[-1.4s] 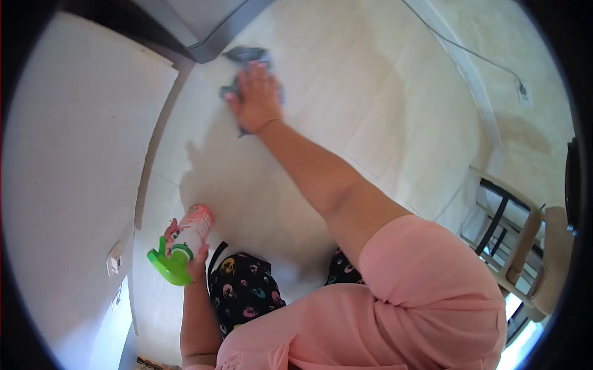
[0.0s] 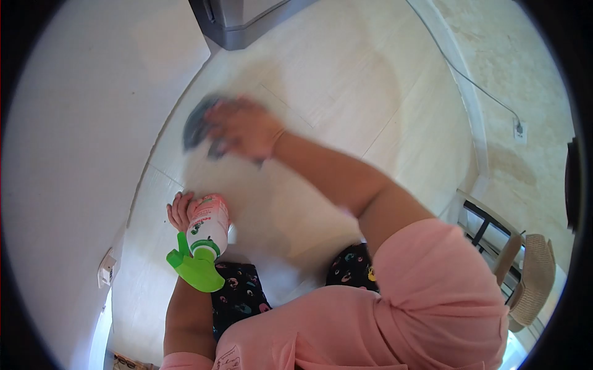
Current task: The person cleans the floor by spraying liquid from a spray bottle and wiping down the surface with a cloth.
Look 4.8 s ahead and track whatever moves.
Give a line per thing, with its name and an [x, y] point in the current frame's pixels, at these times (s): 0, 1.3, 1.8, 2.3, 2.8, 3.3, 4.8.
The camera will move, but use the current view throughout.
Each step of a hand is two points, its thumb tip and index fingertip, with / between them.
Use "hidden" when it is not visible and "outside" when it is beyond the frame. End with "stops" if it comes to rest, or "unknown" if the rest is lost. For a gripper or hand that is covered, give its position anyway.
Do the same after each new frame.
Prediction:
spray bottle with green trigger: [206, 235] [181, 293] [182, 291] [214, 196] [271, 126] [263, 139] [238, 104]
gray cleaning cloth: [211, 125] [148, 204] [149, 215] [347, 106] [365, 124] [381, 114] [321, 251]
left hand: [227, 215]/[197, 197] [194, 269]/[174, 259] [190, 269]/[173, 257] [215, 185]/[207, 163] [286, 137]/[285, 97] [280, 153]/[275, 112] [263, 137]/[258, 114]
right hand: [226, 147]/[212, 130] [157, 212]/[144, 203] [149, 231]/[139, 221] [335, 120]/[339, 101] [350, 142]/[354, 124] [373, 120]/[381, 109] [300, 256]/[318, 250]

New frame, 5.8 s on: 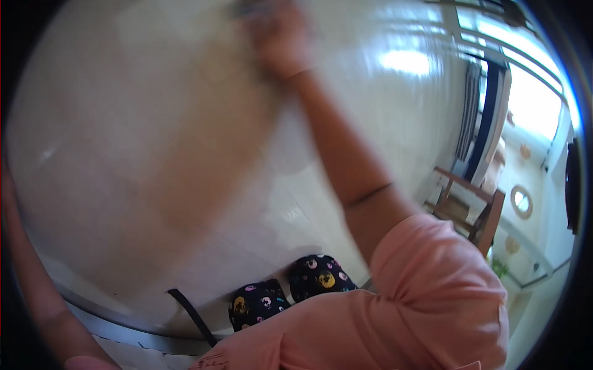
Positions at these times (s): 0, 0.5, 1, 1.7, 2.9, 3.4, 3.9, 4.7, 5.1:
spray bottle with green trigger: hidden [87, 257] [81, 254] [70, 226] [298, 329] [298, 329] [298, 329] [281, 323] [285, 318]
gray cleaning cloth: [259, 14] [319, 79] [389, 47] [308, 169] [324, 253] stops
right hand: [240, 34]/[255, 12] [308, 107]/[311, 81] [379, 50]/[386, 38] [296, 199]/[294, 176] [350, 276]/[344, 266] [345, 307]/[338, 305] [354, 284]/[349, 281] [357, 273]/[351, 270] [357, 277]/[352, 274]

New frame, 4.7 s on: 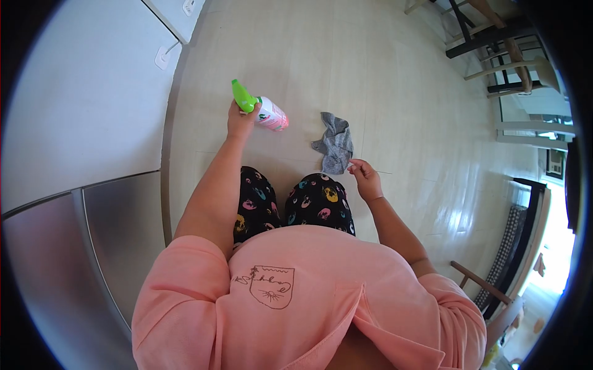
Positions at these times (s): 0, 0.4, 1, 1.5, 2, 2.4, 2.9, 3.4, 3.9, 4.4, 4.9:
spray bottle with green trigger: [262, 110] [267, 118] [279, 156] [207, 141] [193, 151] [197, 154] [207, 166] [203, 164] [199, 162] [198, 159] [193, 157]
gray cleaning cloth: [335, 142] [335, 142] [335, 142] [334, 137] [283, 77] [195, 94] [196, 71] [197, 51] [231, 46] [273, 153] [287, 120]
left hand: [262, 106]/[248, 95] [262, 104]/[241, 97] [277, 136]/[267, 127] [206, 134]/[188, 124] [211, 150]/[192, 137] [215, 144]/[195, 131] [213, 151]/[201, 141] [212, 149]/[197, 138] [211, 149]/[197, 135] [212, 146]/[198, 135] [216, 148]/[204, 136]
right hand: [353, 166]/[349, 161] [352, 166]/[348, 161] [353, 161]/[349, 157] [319, 158]/[337, 130] [278, 83]/[285, 68] [197, 107]/[194, 98] [197, 30]/[200, 22] [197, 56]/[196, 51] [235, 54]/[230, 46] [280, 168]/[271, 161] [283, 136]/[280, 123]

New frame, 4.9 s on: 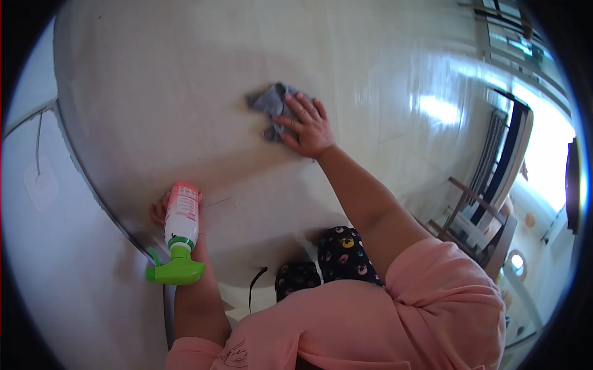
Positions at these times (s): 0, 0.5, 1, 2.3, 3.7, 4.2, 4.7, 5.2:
spray bottle with green trigger: [182, 227] [169, 222] [153, 215] [161, 200] [258, 289] [265, 268] [257, 267] [245, 251]
gray cleaning cloth: [279, 111] [298, 78] [298, 209] [387, 186] [275, 224] [357, 201] [351, 199] [328, 215]
left hand: [199, 194]/[174, 189] [197, 192]/[173, 185] [195, 190]/[165, 188] [201, 194]/[176, 190] [250, 272]/[244, 273] [277, 250]/[267, 245] [271, 245]/[261, 239] [264, 239]/[250, 235]
right hand: [282, 139]/[272, 122] [299, 92]/[295, 71] [308, 224]/[298, 217] [381, 182]/[391, 174] [274, 227]/[272, 219] [349, 205]/[354, 193] [349, 197]/[353, 184] [321, 214]/[324, 204]

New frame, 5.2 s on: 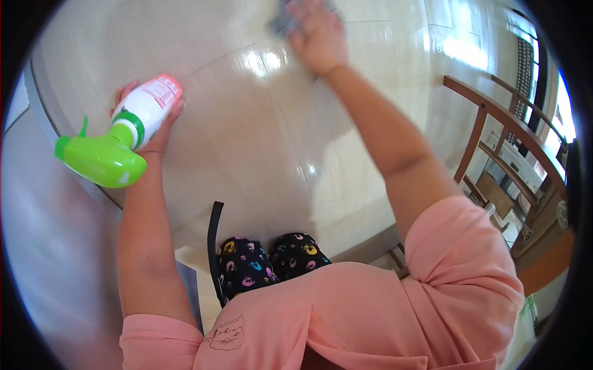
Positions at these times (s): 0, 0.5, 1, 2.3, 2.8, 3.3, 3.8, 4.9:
spray bottle with green trigger: [135, 122] [125, 107] [128, 87] [209, 176] [253, 161] [251, 241] [252, 243] [191, 272]
gray cleaning cloth: [295, 17] [328, 106] [346, 92] [354, 143] [321, 192] [345, 139] [206, 194] [298, 218]
left hand: [178, 101]/[138, 81] [180, 98]/[159, 84] [178, 93]/[147, 73] [209, 167]/[218, 152] [264, 179]/[244, 160] [244, 228]/[247, 223] [244, 227]/[246, 222] [181, 274]/[167, 267]
right hand: [286, 34]/[285, 7] [319, 129]/[321, 107] [338, 105]/[346, 84] [344, 155]/[348, 146] [310, 201]/[318, 193] [332, 141]/[346, 129] [208, 207]/[196, 199] [299, 220]/[298, 209]

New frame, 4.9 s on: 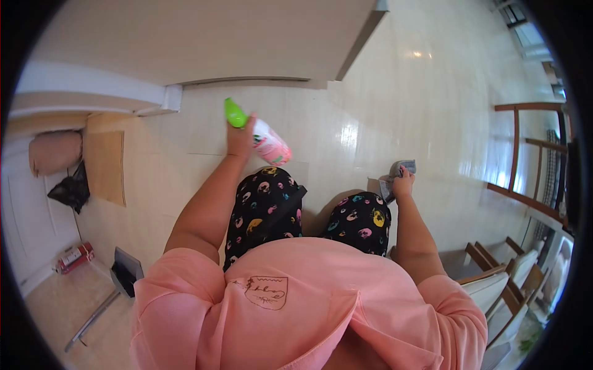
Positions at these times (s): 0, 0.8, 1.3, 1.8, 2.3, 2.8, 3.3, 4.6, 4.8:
spray bottle with green trigger: [260, 137] [196, 156] [165, 166] [181, 162] [185, 158] [187, 155] [192, 142] [155, 152] [154, 151]
gray cleaning cloth: [397, 178] [378, 160] [316, 114] [215, 92] [259, 90] [243, 101] [203, 116] [254, 93] [247, 172]
left hand: [257, 116]/[242, 109] [196, 147]/[184, 139] [181, 157]/[171, 156] [197, 146]/[180, 148] [199, 145]/[185, 147] [200, 142]/[183, 145] [200, 148]/[178, 144] [176, 147]/[161, 146] [176, 146]/[166, 145]
right hand: [398, 179]/[400, 165] [386, 153]/[390, 135] [303, 118]/[315, 99] [209, 102]/[206, 87] [259, 98]/[253, 83] [239, 112]/[236, 93] [203, 132]/[199, 118] [251, 112]/[246, 98] [251, 185]/[236, 174]

